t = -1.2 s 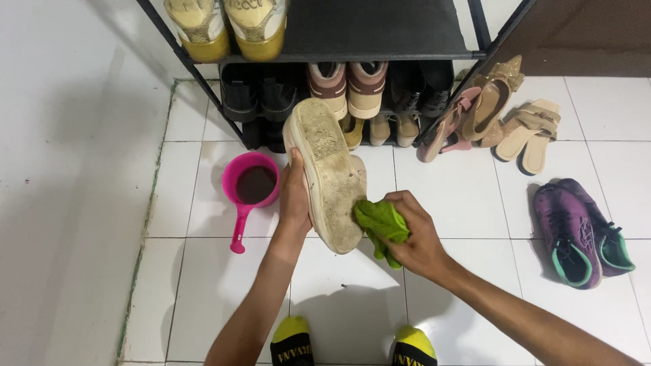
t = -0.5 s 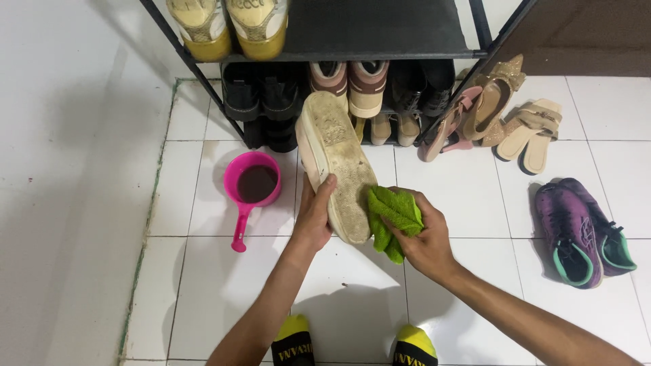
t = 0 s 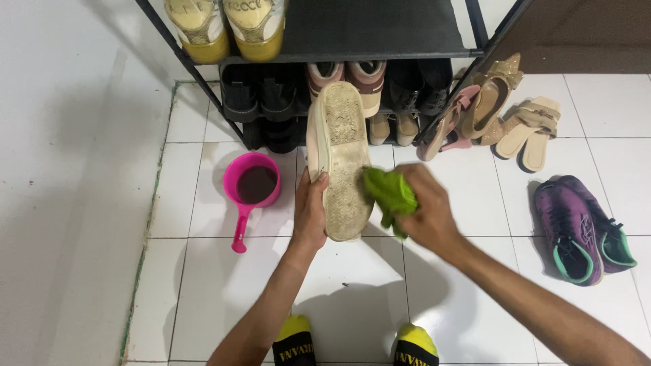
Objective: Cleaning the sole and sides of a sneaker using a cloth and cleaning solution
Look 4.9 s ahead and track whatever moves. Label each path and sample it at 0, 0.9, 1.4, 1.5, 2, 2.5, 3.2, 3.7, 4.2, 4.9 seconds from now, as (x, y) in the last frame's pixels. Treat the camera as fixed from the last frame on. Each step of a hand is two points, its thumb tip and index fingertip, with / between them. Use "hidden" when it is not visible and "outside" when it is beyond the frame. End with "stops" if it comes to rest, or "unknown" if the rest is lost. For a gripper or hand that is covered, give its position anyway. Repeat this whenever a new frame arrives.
pale pink sneaker with cream sole: (340, 161) (326, 152) (326, 150) (327, 152) (327, 154) (339, 157) (348, 160) (336, 155) (326, 151) (338, 159)
green cloth: (390, 196) (389, 188) (374, 220) (382, 200) (357, 248) (354, 243) (356, 210) (370, 243) (363, 245) (360, 250)
left hand: (319, 175)/(321, 170) (307, 160)/(310, 148) (310, 161)/(315, 154) (313, 159)/(318, 151) (310, 164)/(313, 157) (315, 170)/(322, 165) (332, 179)/(337, 171) (318, 160)/(319, 151) (309, 155)/(315, 146) (329, 167)/(329, 150)
right hand: (391, 202)/(390, 186) (391, 198)/(385, 173) (378, 232)/(371, 209) (388, 211)/(380, 185) (362, 259)/(348, 236) (357, 250)/(344, 229) (362, 226)/(350, 193) (376, 250)/(362, 229) (369, 253)/(354, 231) (368, 256)/(352, 239)

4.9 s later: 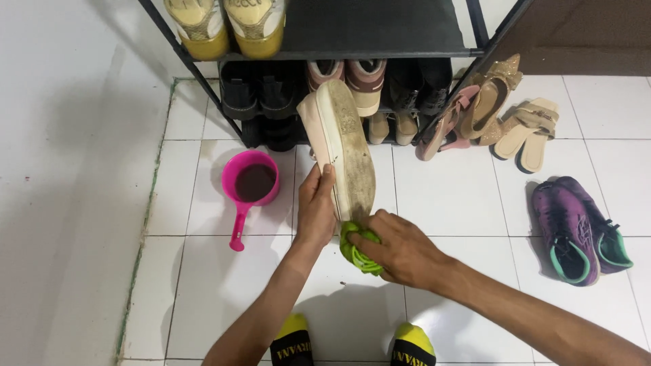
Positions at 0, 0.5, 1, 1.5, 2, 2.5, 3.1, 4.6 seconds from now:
green cloth: (360, 249) (359, 203) (365, 223) (364, 234) (364, 210) (365, 230) (370, 250) (368, 226)
left hand: (331, 165)/(330, 149) (332, 167)/(344, 161) (340, 178)/(349, 171) (336, 173)/(346, 167) (338, 177)/(351, 176) (336, 170)/(347, 162) (326, 165)/(333, 158) (327, 174)/(338, 171)
right hand: (369, 255)/(352, 238) (371, 215)/(355, 188) (375, 233)/(363, 212) (376, 244)/(360, 224) (377, 223)/(360, 202) (365, 242)/(355, 217) (376, 258)/(365, 243) (365, 249)/(366, 223)

